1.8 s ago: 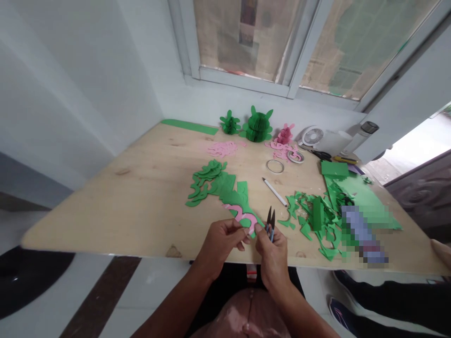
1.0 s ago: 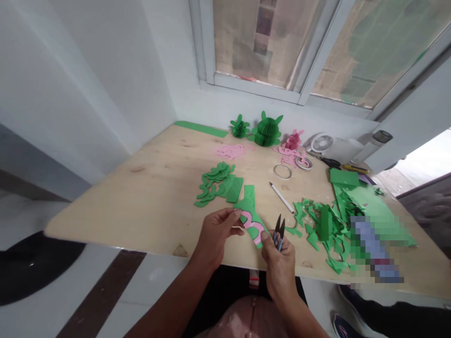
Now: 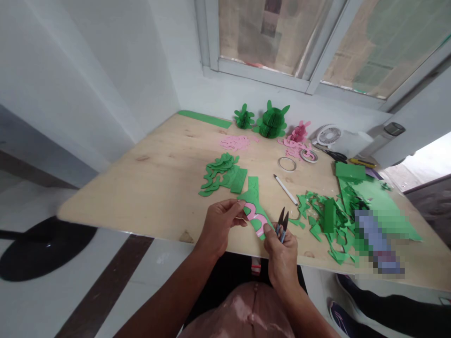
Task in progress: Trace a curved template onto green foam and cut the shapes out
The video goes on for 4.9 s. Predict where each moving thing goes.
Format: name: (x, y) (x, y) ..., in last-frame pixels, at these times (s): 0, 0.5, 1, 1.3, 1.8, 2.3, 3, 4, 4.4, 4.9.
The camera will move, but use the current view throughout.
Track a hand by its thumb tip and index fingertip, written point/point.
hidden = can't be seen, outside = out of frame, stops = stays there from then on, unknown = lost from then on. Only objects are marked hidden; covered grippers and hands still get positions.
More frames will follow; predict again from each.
left hand: (249, 203)/(248, 209) (248, 203)/(248, 207) (249, 202)/(248, 207) (249, 202)/(248, 207) (248, 203)/(247, 209) (249, 204)/(247, 210) (251, 204)/(248, 209) (264, 227)/(262, 229) (264, 227)/(262, 229) (260, 226)/(257, 230)

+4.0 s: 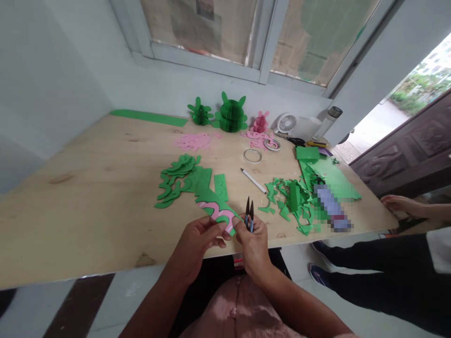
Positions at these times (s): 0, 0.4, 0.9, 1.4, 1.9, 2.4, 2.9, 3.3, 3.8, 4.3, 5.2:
green foam piece with pink curved template: (217, 212) (218, 212) (218, 215) (215, 215) (215, 217) (197, 192) (202, 194) stops
blue-handled thread snips: (249, 216) (250, 217) (248, 217) (247, 216) (246, 218) (234, 226) (228, 225) (227, 221) stops
left hand: (230, 225)/(229, 227) (230, 225)/(229, 227) (225, 225)/(224, 229) (228, 227)/(226, 233) (228, 226)/(226, 234) (214, 202)/(212, 209) (222, 199)/(220, 208) (224, 200)/(223, 211) stops
right hand: (233, 218)/(235, 228) (234, 219)/(234, 229) (232, 221)/(235, 232) (230, 221)/(233, 232) (229, 220)/(234, 232) (238, 221)/(224, 231) (232, 221)/(226, 243) (232, 217)/(225, 236) (232, 215)/(220, 230) (231, 214)/(219, 231) (231, 216)/(224, 238)

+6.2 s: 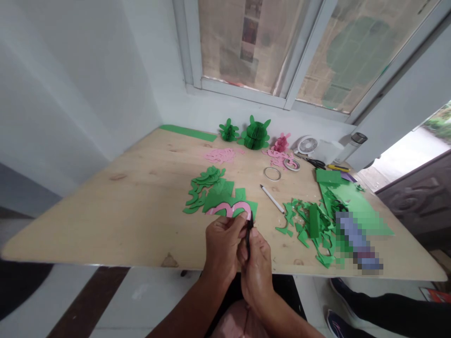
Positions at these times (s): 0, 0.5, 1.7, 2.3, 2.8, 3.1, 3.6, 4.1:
green foam piece with pink curved template: (230, 204) (232, 204) (234, 205) (233, 202) (242, 212) (246, 216) (249, 221) (249, 223)
blue-handled thread snips: (249, 233) (250, 233) (251, 233) (255, 237) (274, 212) (271, 214) (271, 216) (271, 218)
left hand: (249, 212)/(244, 225) (250, 212)/(244, 226) (252, 215)/(246, 227) (249, 213)/(246, 218) (258, 225)/(257, 224) (260, 230)/(258, 238) (261, 237)/(255, 246) (249, 229)/(249, 227)
right hand: (254, 231)/(246, 253) (255, 231)/(247, 255) (255, 228)/(244, 241) (260, 236)/(245, 246) (262, 217)/(262, 221) (258, 221)/(262, 227) (257, 225)/(262, 232) (257, 227)/(261, 235)

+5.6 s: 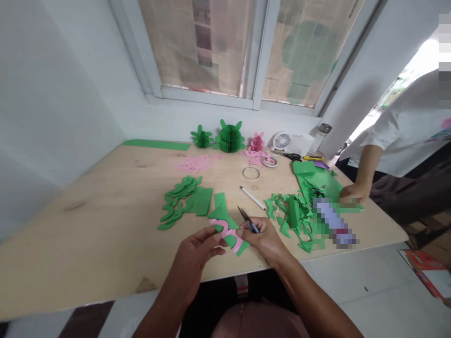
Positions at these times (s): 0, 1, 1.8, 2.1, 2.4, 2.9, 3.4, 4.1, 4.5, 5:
green foam piece with pink curved template: (228, 229) (227, 231) (225, 226) (223, 227) (222, 230) (205, 217) (203, 218) (206, 219) stops
blue-handled thread snips: (249, 223) (250, 223) (247, 218) (247, 220) (245, 221) (237, 243) (231, 249) (231, 245) stops
left hand: (225, 236)/(224, 230) (216, 225)/(216, 228) (230, 234)/(231, 236) (235, 235)/(235, 234) (233, 234)/(233, 232) (217, 223)/(214, 227) (215, 223)/(212, 228) (218, 225)/(214, 228) (220, 223)/(216, 227) (220, 222)/(217, 226)
right hand: (234, 233)/(241, 238) (235, 233)/(242, 241) (233, 233)/(240, 239) (232, 233)/(240, 239) (230, 231)/(237, 238) (241, 240)/(232, 260) (235, 241)/(224, 263) (235, 234)/(223, 252) (235, 234)/(224, 248) (233, 234)/(225, 249)

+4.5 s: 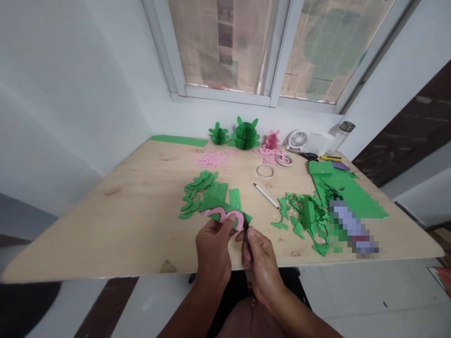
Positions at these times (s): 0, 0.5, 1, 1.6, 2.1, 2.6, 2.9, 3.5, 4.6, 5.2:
blue-handled thread snips: (247, 238) (246, 237) (247, 235) (249, 232) (250, 232) (250, 231) (251, 231) (250, 232) (252, 228) (251, 227)

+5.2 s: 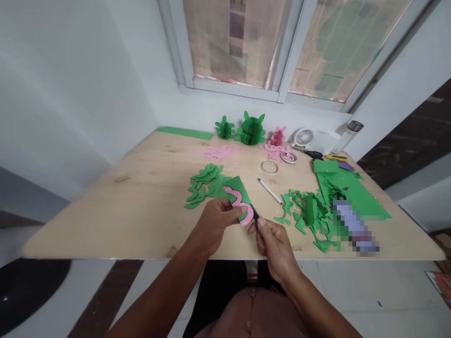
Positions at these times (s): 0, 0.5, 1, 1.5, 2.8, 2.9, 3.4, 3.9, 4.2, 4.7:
green foam piece with pink curved template: (240, 198) (242, 198) (243, 198) (243, 198) (244, 199) (243, 198) (247, 197) (249, 196) stops

